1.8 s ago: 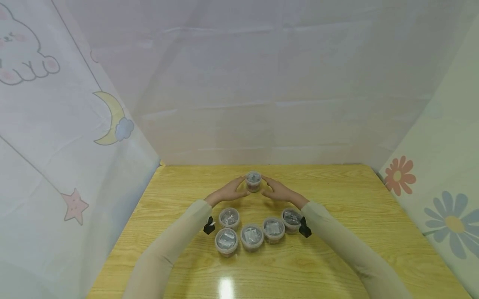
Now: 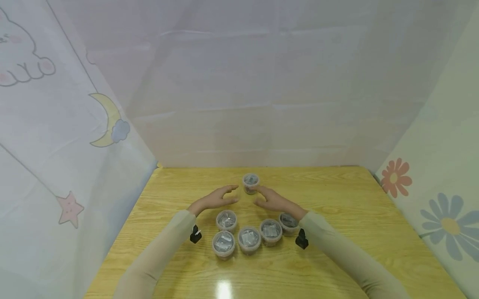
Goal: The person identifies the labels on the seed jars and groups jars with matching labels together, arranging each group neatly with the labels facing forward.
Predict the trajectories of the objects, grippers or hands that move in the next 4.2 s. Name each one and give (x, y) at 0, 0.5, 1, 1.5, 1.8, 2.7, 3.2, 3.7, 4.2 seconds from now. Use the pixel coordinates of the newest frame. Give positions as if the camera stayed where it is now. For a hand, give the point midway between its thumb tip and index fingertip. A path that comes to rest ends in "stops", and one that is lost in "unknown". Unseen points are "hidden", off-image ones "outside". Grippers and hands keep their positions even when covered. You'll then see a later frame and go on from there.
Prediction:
left hand: (243, 193) (242, 200) (240, 204) (238, 207) (237, 209) (237, 213) (237, 216) (236, 219) (233, 220)
right hand: (256, 196) (252, 202) (250, 205) (248, 208) (247, 210) (244, 213) (242, 215) stops

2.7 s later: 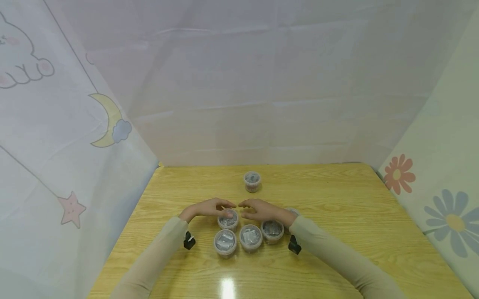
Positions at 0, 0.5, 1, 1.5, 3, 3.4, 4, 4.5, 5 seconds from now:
clear seed jar with red label: (228, 220) (228, 220) (228, 220) (228, 220) (232, 215) (234, 214) (236, 213) stops

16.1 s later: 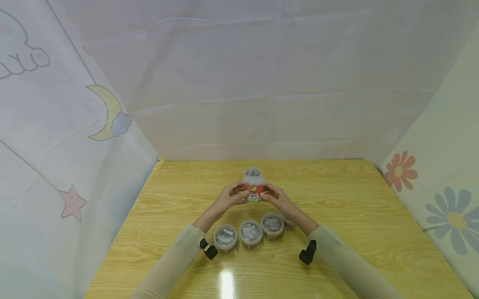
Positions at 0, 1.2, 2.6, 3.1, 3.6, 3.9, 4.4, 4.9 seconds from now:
clear seed jar with red label: (253, 189) (253, 184) (253, 175) (250, 178) (247, 181) (245, 182) (243, 185) (239, 182)
left hand: (253, 189) (252, 180) (251, 173) (248, 177) (247, 179) (245, 181) (242, 184) (239, 180)
right hand: (264, 190) (264, 181) (264, 173) (261, 178) (257, 183) (255, 184) (252, 187) (251, 182)

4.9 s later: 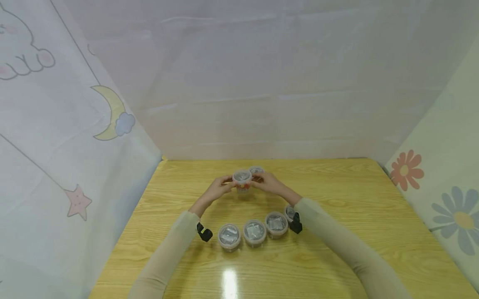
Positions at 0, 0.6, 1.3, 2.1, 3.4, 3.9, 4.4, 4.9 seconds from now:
clear seed jar with red label: (242, 181) (241, 179) (240, 181) (239, 184) (238, 189) stops
left hand: (242, 180) (240, 177) (239, 179) (238, 181) (236, 184) (236, 185) (236, 185) (232, 185)
right hand: (253, 181) (251, 180) (250, 181) (249, 184) (248, 189) (248, 190) (250, 188) (258, 184)

